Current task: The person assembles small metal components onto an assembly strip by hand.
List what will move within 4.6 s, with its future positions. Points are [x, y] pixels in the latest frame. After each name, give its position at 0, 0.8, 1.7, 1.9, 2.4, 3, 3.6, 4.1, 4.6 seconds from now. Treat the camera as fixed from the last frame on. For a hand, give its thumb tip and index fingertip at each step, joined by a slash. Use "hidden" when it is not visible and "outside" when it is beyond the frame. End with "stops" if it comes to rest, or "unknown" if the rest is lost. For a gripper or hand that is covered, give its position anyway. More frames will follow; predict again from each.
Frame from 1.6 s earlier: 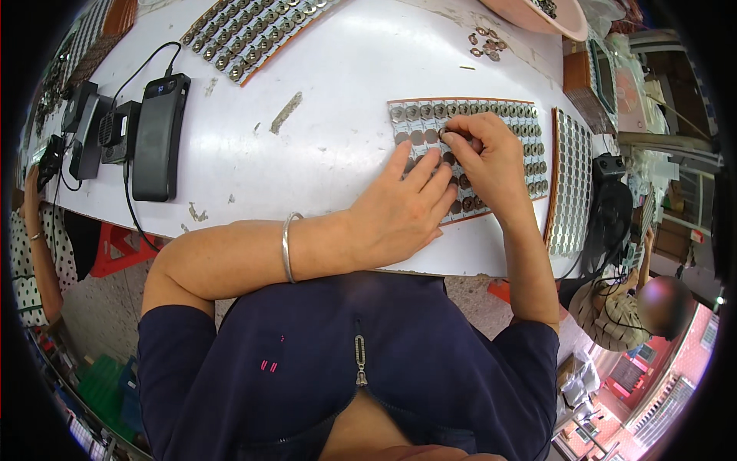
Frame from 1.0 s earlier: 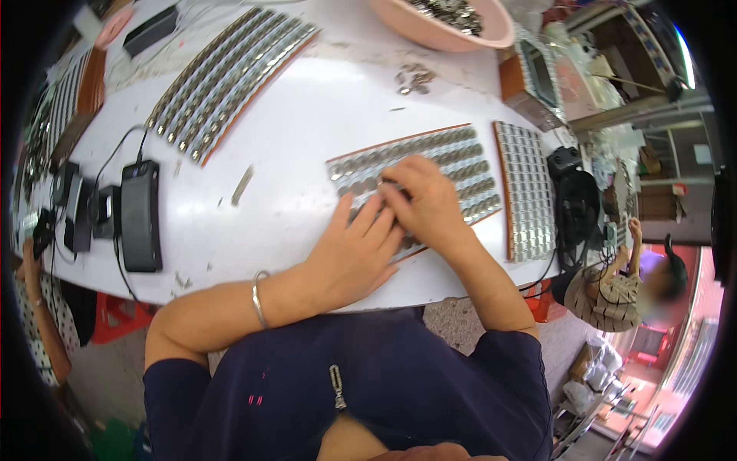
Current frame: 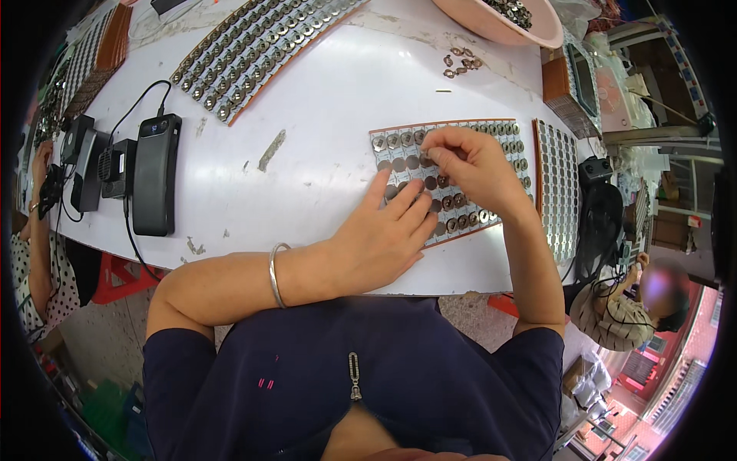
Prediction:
small round metal component: hidden hidden [452, 75] [441, 81] [432, 83] [428, 100] [402, 163] stops
right hand: [434, 150]/[430, 149] [418, 161]/[420, 155] [461, 78]/[456, 71] [462, 77]/[453, 70] [437, 79]/[440, 78] [433, 105]/[431, 100] [410, 164]/[409, 159] [407, 169]/[410, 155] [414, 157]/[414, 138]

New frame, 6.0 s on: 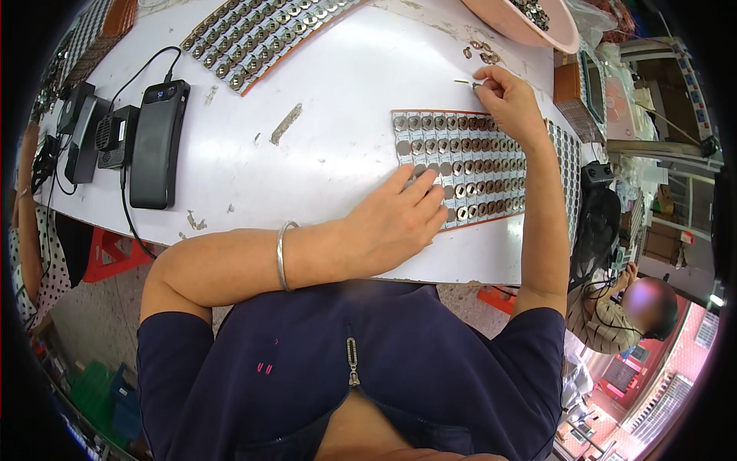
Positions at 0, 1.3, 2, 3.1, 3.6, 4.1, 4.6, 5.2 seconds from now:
small round metal component: [477, 85] [400, 147] [410, 164] stops
handful of metal components: hidden hidden hidden hidden [534, 13] outside [472, 69] [465, 72]
left hand: [419, 239]/[437, 211] [419, 230]/[433, 208] [416, 237]/[437, 213] [422, 233]/[430, 224] [406, 265]/[443, 236] [402, 271]/[435, 244] [394, 276]/[430, 252] [393, 275]/[433, 251]
right hand: [476, 90]/[473, 80] [406, 155]/[411, 142] [481, 57]/[469, 49] [483, 19]/[481, 17] [521, 2]/outside outside [496, 58]/[487, 51] [502, 130]/[498, 117]

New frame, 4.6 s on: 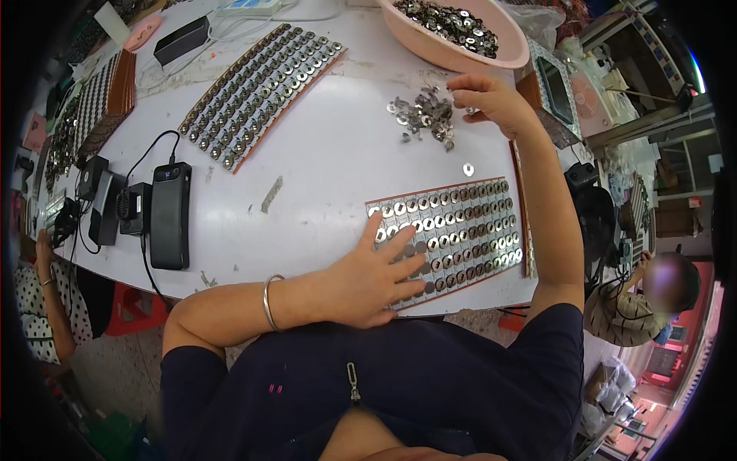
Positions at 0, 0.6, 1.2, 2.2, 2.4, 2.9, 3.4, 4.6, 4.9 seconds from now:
small round metal component: hidden hidden [462, 143] [465, 197] [460, 202] [441, 224] [426, 232] stops
left hand: [389, 315]/[419, 289] [387, 314]/[420, 287] [393, 314]/[425, 284] [396, 293]/[422, 273] [397, 291]/[424, 272] [397, 296]/[420, 274] stops
right hand: [452, 95]/[445, 89] [473, 162]/[468, 150] [461, 149]/[457, 145] [473, 195]/[467, 188] [468, 199]/[464, 195] [446, 222]/[443, 220] [434, 227]/[430, 222] [448, 163]/[439, 153] [444, 153]/[436, 145]

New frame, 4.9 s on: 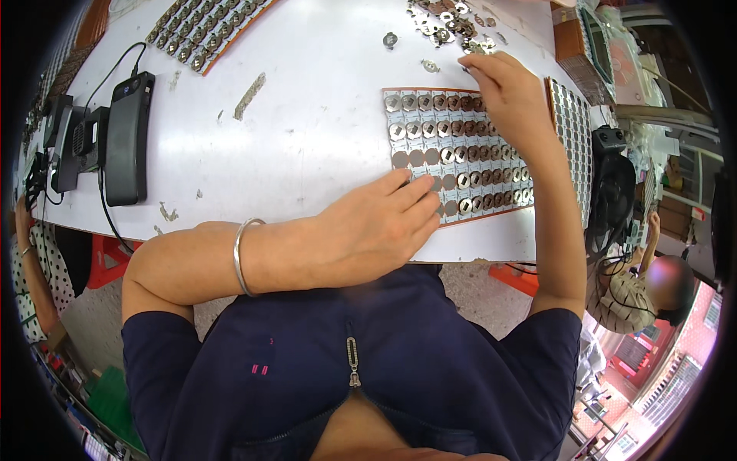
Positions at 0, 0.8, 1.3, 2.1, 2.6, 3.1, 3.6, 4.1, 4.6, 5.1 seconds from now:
small round metal component: [468, 67] [429, 156] stops
small round metal component: [430, 66] [430, 66] [430, 66] [454, 68] [462, 134] [415, 158] [412, 160] [406, 152] stops
small round metal component: [389, 40] [389, 40] [389, 40] [389, 40] [389, 40] [389, 40] [389, 40] [389, 40] [394, 41] [405, 154]
left hand: [406, 237]/[430, 214] [407, 237]/[429, 214] [406, 239]/[428, 214] [406, 239]/[427, 216] [407, 237]/[429, 213] [403, 242]/[419, 219] [406, 243]/[425, 216] [404, 242]/[418, 218] [405, 246]/[415, 224] [403, 242]/[416, 214]
right hand: [473, 71]/[465, 60] [438, 159]/[440, 150] [436, 165]/[443, 153] [462, 73]/[456, 64] [460, 139]/[458, 130] [426, 157]/[426, 153] [424, 163]/[428, 152] [432, 139]/[430, 121] [391, 43]/[402, 36] [416, 140]/[410, 141]

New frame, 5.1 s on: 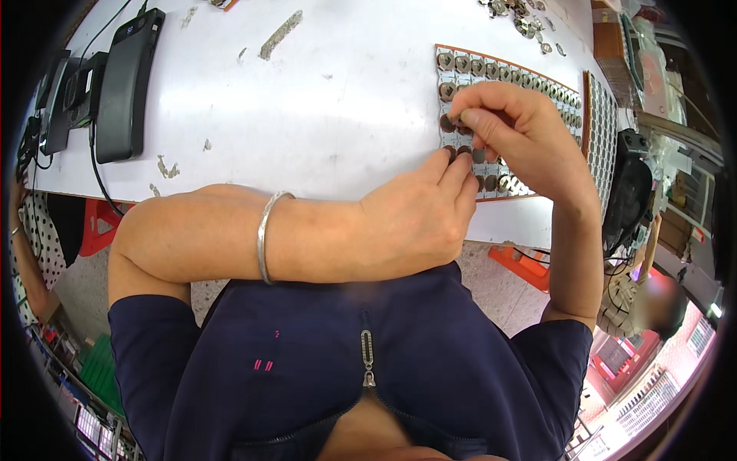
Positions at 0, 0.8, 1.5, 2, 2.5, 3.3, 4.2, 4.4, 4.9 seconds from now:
small round metal component: [455, 120] [447, 119] [444, 125] [445, 119] [425, 100] [425, 100] hidden hidden hidden
small round metal component: hidden hidden hidden hidden hidden [561, 71] [630, 206] [600, 189] [480, 143]
left hand: [436, 216]/[452, 187] [429, 222]/[455, 187] [434, 227]/[451, 194] [434, 222]/[452, 188] [411, 195]/[445, 171] [432, 113]/[452, 44] [505, 107]/[531, 73] [492, 104]/[516, 79] [463, 82]/[491, 59]
right hand: [465, 108]/[456, 108] [452, 128]/[460, 116] [444, 139]/[453, 121] [446, 132]/[457, 121] [470, 88]/[474, 75] [566, 78]/[556, 65] [628, 207]/[635, 190] [600, 190]/[605, 174] [477, 145]/[477, 137]

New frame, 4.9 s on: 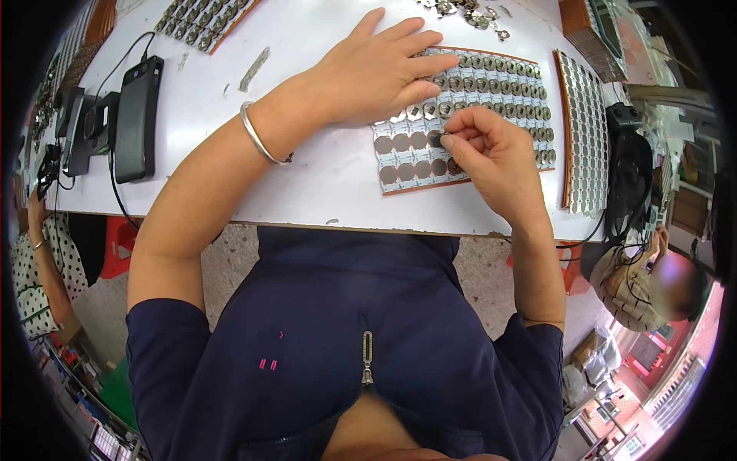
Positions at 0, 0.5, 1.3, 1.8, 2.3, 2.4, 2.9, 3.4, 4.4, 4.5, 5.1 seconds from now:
small round metal component: hidden hidden [502, 37] [476, 107] [429, 144] [429, 145] [427, 144] [419, 155] hidden hidden hidden
right hand: [445, 140]/[445, 133] [441, 143]/[446, 131] [506, 36]/[514, 30] [478, 99]/[472, 89] [434, 146]/[431, 140] [434, 148]/[431, 141] [426, 156]/[432, 139] [502, 48]/[500, 31] [422, 149]/[416, 143] [422, 150]/[418, 144] [415, 157]/[419, 145]

